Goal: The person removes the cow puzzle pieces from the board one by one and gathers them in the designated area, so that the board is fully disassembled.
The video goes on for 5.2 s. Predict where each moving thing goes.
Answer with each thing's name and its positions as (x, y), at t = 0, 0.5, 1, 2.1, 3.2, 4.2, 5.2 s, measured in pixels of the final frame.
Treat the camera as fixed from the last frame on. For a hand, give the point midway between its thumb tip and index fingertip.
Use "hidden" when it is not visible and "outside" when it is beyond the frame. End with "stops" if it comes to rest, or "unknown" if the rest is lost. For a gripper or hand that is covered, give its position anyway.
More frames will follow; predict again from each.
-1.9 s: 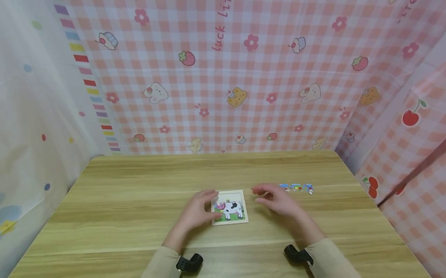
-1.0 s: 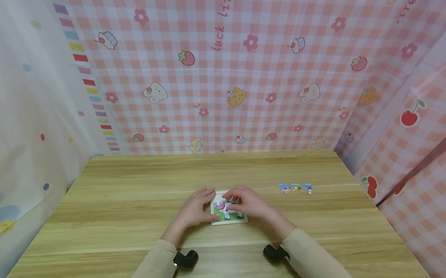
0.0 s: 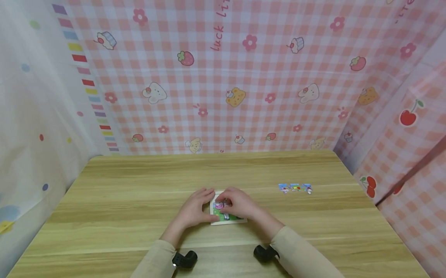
pink cow snout puzzle piece: (218, 206) (218, 206) (219, 205) (221, 204) (255, 204) (287, 200) (287, 199)
right hand: (217, 203) (217, 204) (216, 203) (220, 200) (252, 200) (280, 195) (281, 193)

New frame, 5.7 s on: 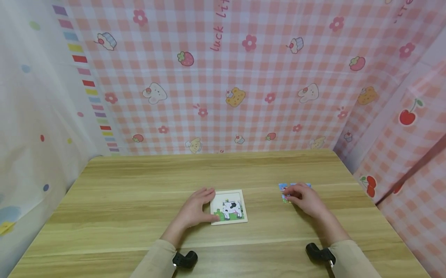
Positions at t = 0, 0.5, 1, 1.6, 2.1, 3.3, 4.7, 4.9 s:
right hand: (281, 193) (278, 191) (254, 195) (230, 200) (224, 203) (225, 204) (223, 201) (223, 199)

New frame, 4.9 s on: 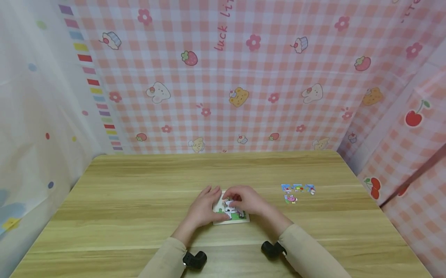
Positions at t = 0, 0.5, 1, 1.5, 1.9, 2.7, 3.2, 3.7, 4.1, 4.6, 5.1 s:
white cow body puzzle piece: (229, 204) (236, 198) (256, 201) (276, 202) (288, 201) (304, 201) stops
right hand: (225, 199) (233, 193) (254, 194) (272, 194) (284, 192) (297, 193) (297, 192) (297, 192) (297, 190) (279, 190) (255, 196)

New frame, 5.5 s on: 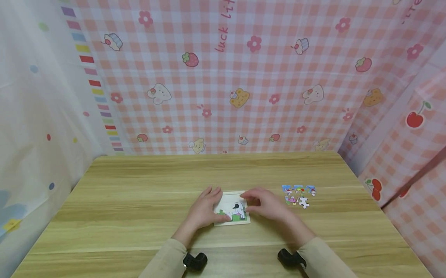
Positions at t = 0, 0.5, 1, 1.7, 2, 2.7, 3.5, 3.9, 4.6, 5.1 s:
black-spotted cow rump puzzle piece: (238, 205) (238, 205) (238, 206) (238, 206) (238, 206) (239, 206) (241, 204) (259, 201) (290, 203) (307, 201)
right hand: (241, 200) (235, 204) (235, 205) (236, 205) (236, 204) (236, 202) (238, 199) (255, 196) (284, 197) (300, 195)

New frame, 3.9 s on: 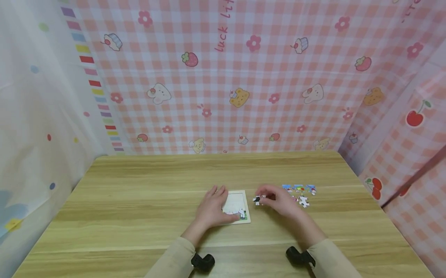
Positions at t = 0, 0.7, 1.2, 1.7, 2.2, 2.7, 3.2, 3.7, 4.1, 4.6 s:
black-spotted cow rump puzzle piece: (259, 200) (290, 202) (307, 200) (316, 200) stops
left hand: (232, 201) (228, 198) (218, 203) stops
right hand: (255, 195) (284, 196) (301, 195) (308, 195) (308, 196) (308, 196) (308, 191) (282, 190) (254, 197) (234, 205)

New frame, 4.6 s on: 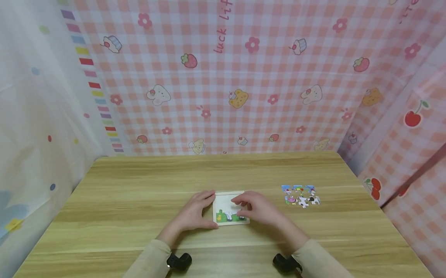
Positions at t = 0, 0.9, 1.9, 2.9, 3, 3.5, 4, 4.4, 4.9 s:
green grass corner puzzle piece: (221, 217) (220, 217) (221, 216) (222, 216) (222, 216) (236, 214) (269, 215) (289, 213) (294, 212)
right hand: (233, 205) (221, 211) (221, 212) (221, 208) (221, 208) (234, 206) (265, 207) (284, 205) (288, 205)

